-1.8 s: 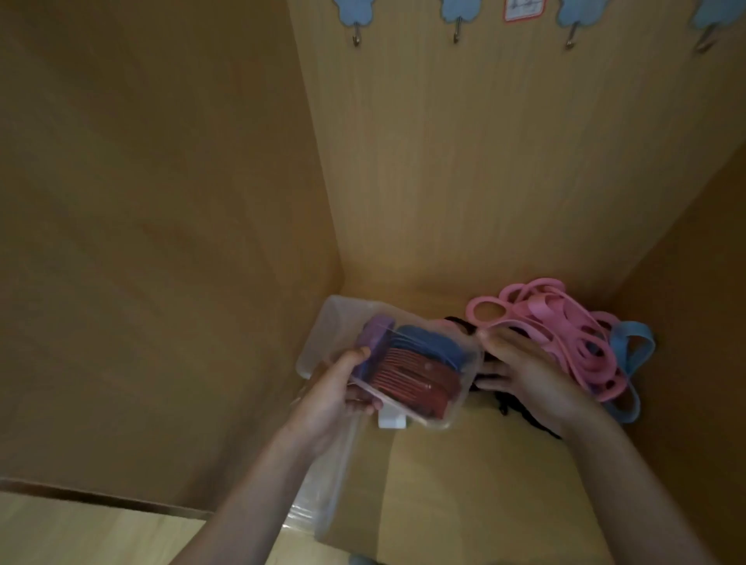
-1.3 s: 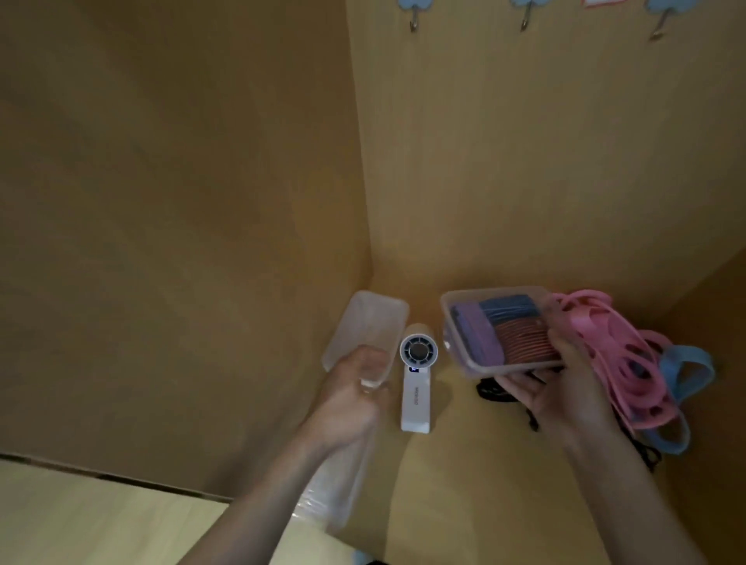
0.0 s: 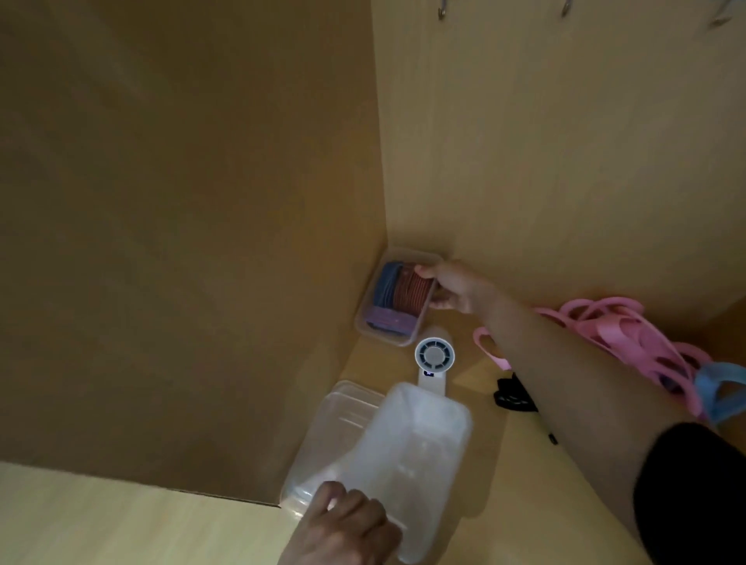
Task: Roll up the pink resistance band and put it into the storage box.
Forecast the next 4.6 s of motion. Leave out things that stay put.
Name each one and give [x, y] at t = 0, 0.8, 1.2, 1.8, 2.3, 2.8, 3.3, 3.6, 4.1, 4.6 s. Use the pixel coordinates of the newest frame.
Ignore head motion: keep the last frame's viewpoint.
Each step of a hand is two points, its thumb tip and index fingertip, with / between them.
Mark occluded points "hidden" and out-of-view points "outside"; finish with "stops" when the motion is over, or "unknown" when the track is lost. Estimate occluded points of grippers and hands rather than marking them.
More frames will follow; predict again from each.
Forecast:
translucent plastic storage box: [404, 466] [506, 525] [548, 556] [537, 559] [523, 531] [534, 542] stops
pink resistance band: [629, 338] [629, 338] [629, 338] [629, 338] [629, 338] [629, 338] [687, 330] [732, 280] outside [744, 281]
left hand: [379, 520]/[380, 540] [450, 517]/[440, 544] [493, 530]/[484, 533] [477, 491]/[515, 472] [470, 470]/[502, 441] [456, 485]/[474, 463] [480, 466]/[506, 452] [500, 428]/[534, 418] [668, 339]/[645, 288] [660, 377]/[654, 390]
right hand: [413, 272]/[416, 276] [522, 404]/[510, 395] [598, 555]/[562, 493] [578, 526]/[552, 491] [638, 462]/[620, 438] [618, 443]/[625, 419] [742, 319]/[707, 333] outside outside outside

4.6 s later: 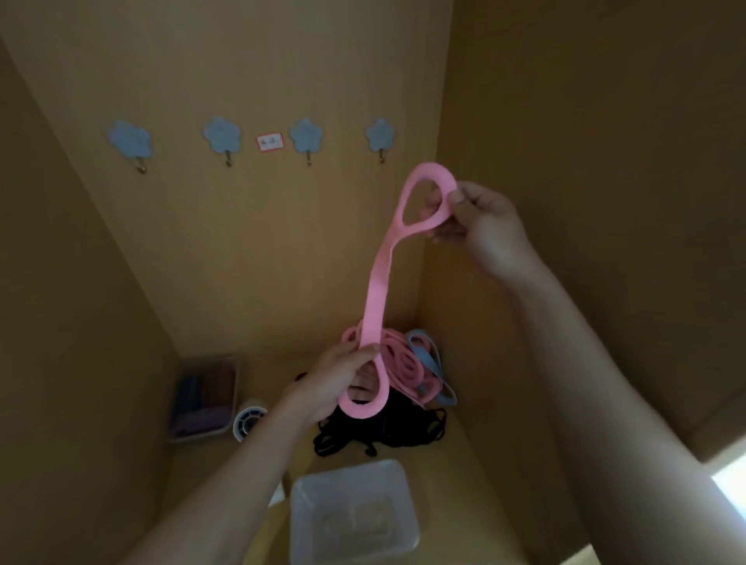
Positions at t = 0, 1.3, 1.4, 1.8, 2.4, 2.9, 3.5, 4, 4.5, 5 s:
pink resistance band: [380, 280] [306, 420] [304, 415] [306, 413] [327, 371] [344, 334] [322, 324] [316, 319] [330, 311] [342, 307]
pink resistance band: hidden hidden hidden [382, 341] [388, 267] [344, 300] [353, 319] [360, 309] [378, 307] [370, 329]
left hand: [378, 349]/[381, 359] [302, 418]/[300, 401] [300, 413]/[299, 396] [301, 405]/[309, 388] [321, 348]/[330, 343] [323, 282]/[334, 276] [315, 291]/[342, 282] [295, 291]/[333, 290] [324, 277]/[370, 268] [326, 284]/[367, 268]

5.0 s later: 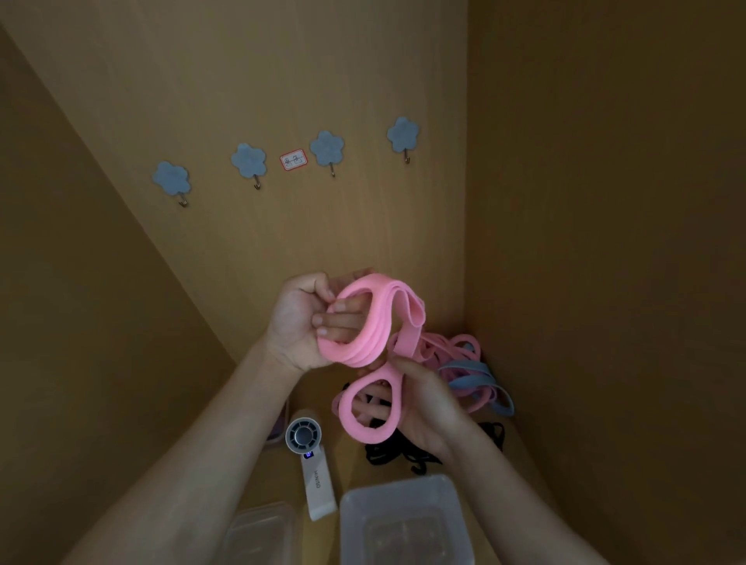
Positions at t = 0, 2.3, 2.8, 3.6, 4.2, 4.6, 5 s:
pink resistance band: [375, 319] [303, 398] [298, 399] [331, 352] [328, 323] [332, 277] [323, 298]
pink resistance band: hidden [430, 347] [456, 297] [404, 328] [371, 363] [384, 325] [364, 347]
left hand: [350, 302]/[391, 282] [296, 375]/[308, 349] [291, 366]/[300, 347] [313, 302]/[326, 292] [330, 270]/[342, 266] [305, 222]/[322, 227] unknown
right hand: [384, 359]/[366, 367] [423, 350]/[435, 344] [440, 240]/[451, 262] [380, 266]/[380, 267] [357, 324]/[359, 297] [382, 385]/[384, 386] [427, 363]/[420, 369]

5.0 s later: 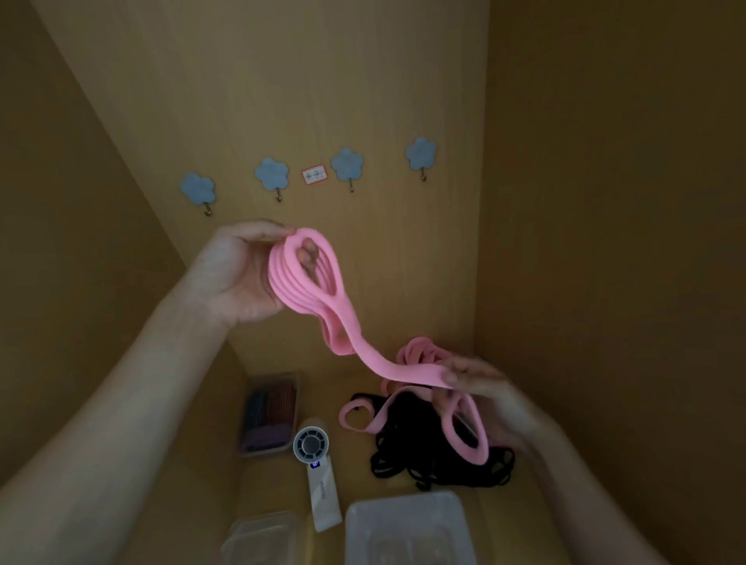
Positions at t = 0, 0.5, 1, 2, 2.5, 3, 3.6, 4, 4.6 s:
pink resistance band: [339, 309] [327, 335] [328, 368] [319, 323] [332, 324] [351, 360] [357, 377] [359, 402] [364, 409]
pink resistance band: [377, 359] [372, 378] [401, 364] [371, 366] [369, 365] hidden hidden hidden hidden
right hand: [439, 378]/[431, 383] [393, 326]/[392, 310] [383, 339]/[401, 350] [404, 424]/[399, 425] [388, 407]/[374, 422] [381, 394]/[371, 361] [357, 361]/[347, 354] [349, 390]/[349, 381] [370, 422]/[360, 418]

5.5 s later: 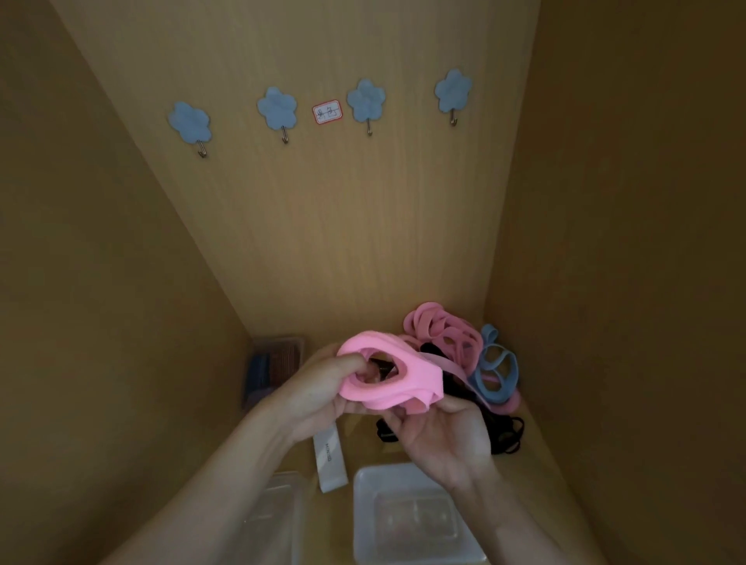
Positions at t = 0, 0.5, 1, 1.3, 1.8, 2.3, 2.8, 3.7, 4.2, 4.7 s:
translucent plastic storage box: [411, 516] [411, 516] [411, 516] [411, 516] [411, 516] [411, 516] [411, 516] [411, 516] [403, 506] [412, 501]
pink resistance band: [393, 372] [407, 381] [411, 407] [401, 411] [395, 410] [399, 434] [405, 434] [410, 503] [410, 507] [404, 509]
left hand: [372, 375]/[392, 352] [378, 379]/[388, 361] [399, 413]/[408, 394] [403, 416]/[404, 400] [392, 410]/[407, 389] [387, 414]/[404, 412] [396, 422]/[402, 407] [394, 487]/[395, 454] outside/[395, 466] [412, 564]/[404, 477]
right hand: [410, 387]/[388, 366] [439, 370]/[410, 365] [417, 402]/[402, 389] [415, 408]/[402, 395] [413, 406]/[399, 395] [414, 431]/[397, 415] [420, 429]/[403, 418] [435, 496]/[432, 489] [436, 495]/[436, 462] [419, 538]/[407, 503]

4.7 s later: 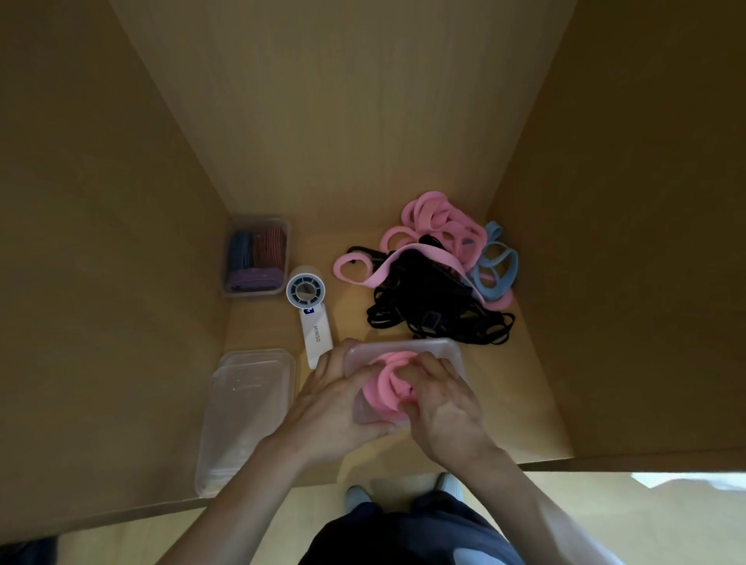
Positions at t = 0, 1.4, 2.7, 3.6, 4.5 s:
clear plastic lid: [245, 414] [239, 427] [343, 390] [402, 381] [402, 384]
left hand: [400, 430]/[397, 358] [280, 505]/[279, 478] [285, 402]/[281, 403] [341, 368]/[347, 348] [336, 377]/[344, 349]
right hand: [405, 410]/[396, 381] [285, 452]/[287, 448] [405, 363]/[414, 347] [460, 364]/[453, 345] [464, 372]/[449, 335]

